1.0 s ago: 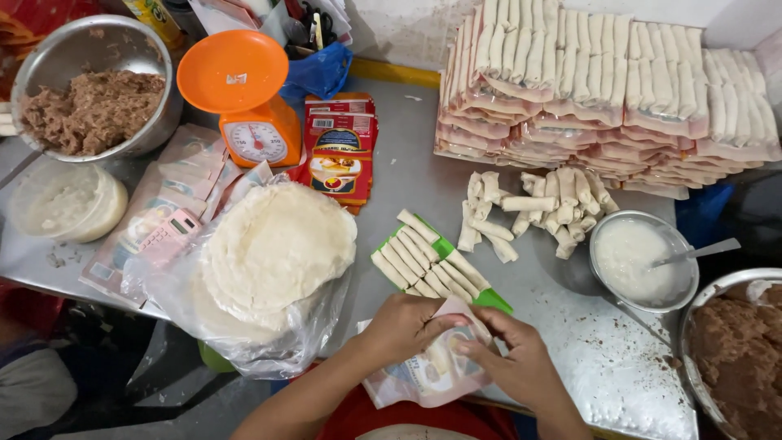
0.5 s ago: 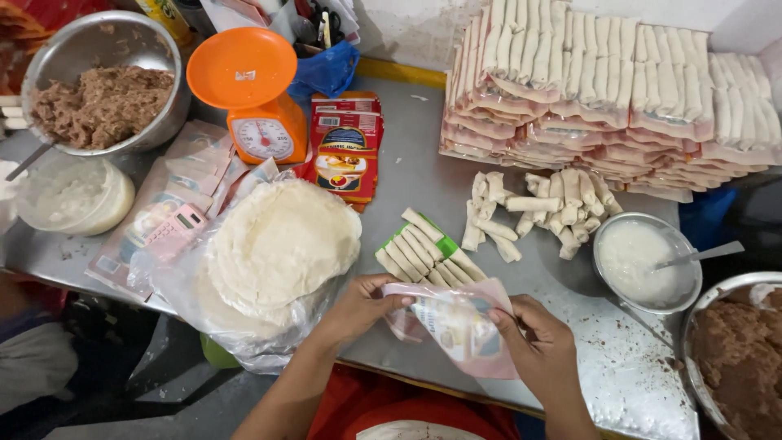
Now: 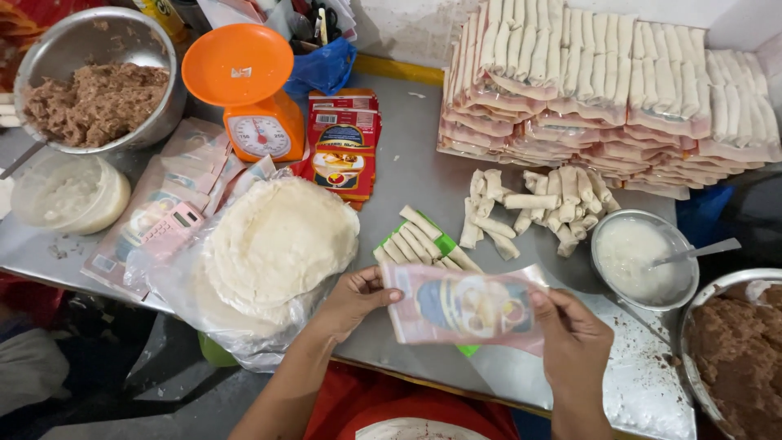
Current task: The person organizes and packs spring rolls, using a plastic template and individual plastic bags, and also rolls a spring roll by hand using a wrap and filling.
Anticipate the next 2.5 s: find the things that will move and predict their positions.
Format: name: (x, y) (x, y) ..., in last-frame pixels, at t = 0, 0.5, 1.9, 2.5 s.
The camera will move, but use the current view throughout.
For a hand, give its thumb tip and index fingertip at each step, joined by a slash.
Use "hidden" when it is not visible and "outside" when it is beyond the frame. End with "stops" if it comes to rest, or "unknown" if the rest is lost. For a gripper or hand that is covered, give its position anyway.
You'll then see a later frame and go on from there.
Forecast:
pink printed plastic bag: (467, 307) (472, 298) (511, 290) (464, 284)
left hand: (400, 295)/(402, 281) (396, 268)/(387, 291) (336, 206)/(338, 183) (439, 251)/(437, 248)
right hand: (533, 300)/(537, 287) (545, 300)/(549, 291) (560, 320)/(554, 308) (519, 316)/(519, 306)

